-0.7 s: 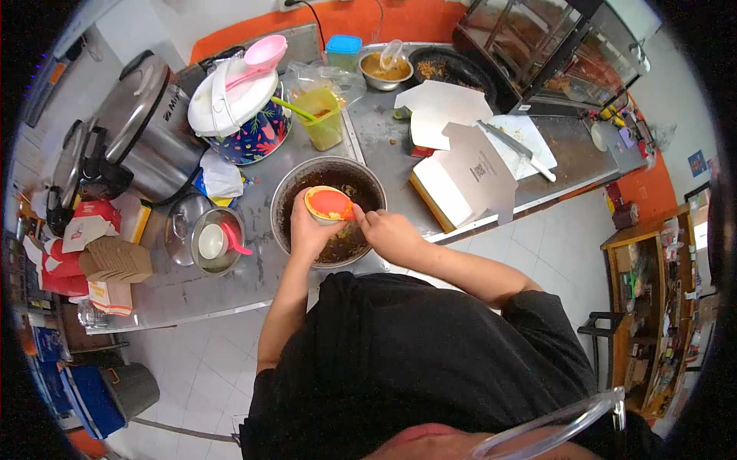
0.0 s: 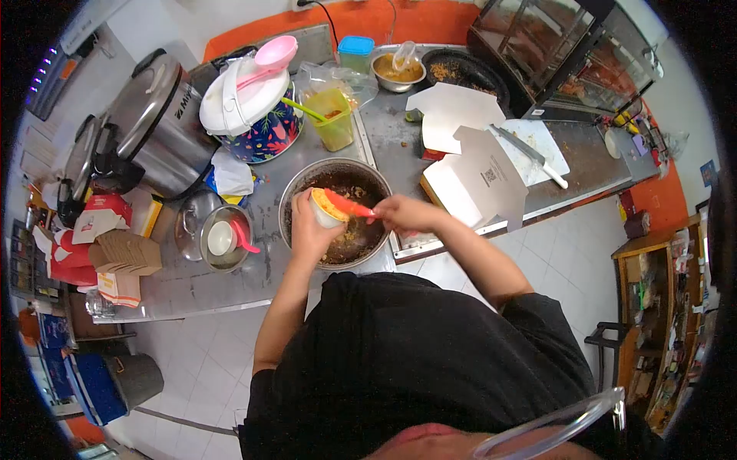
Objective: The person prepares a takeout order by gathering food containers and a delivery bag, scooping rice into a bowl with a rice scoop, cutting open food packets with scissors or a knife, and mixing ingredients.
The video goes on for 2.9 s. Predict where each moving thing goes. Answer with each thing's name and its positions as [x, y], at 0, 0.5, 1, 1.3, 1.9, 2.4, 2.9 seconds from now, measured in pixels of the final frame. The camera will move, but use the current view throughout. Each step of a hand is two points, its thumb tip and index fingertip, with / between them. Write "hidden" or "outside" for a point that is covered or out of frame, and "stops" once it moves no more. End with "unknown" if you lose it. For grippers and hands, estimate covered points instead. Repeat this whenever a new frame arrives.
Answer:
small white bowl of yellow rice: [327, 209] [325, 206] [288, 205] [282, 204] [278, 205] [274, 208] [274, 209]
red rice scoop: [350, 207] [340, 196] [353, 188] [332, 255] [360, 208] [333, 228] [346, 243]
left hand: [340, 225]/[312, 188] [331, 226]/[308, 186] [309, 217]/[275, 196] [302, 213]/[271, 196] [298, 213]/[265, 199] [294, 215]/[263, 199] [297, 216]/[256, 203]
right hand: [377, 209]/[374, 217] [371, 211]/[366, 216] [371, 196]/[373, 197] [343, 243]/[347, 240] [367, 229]/[370, 229] [353, 234]/[357, 234] [362, 235]/[367, 234]

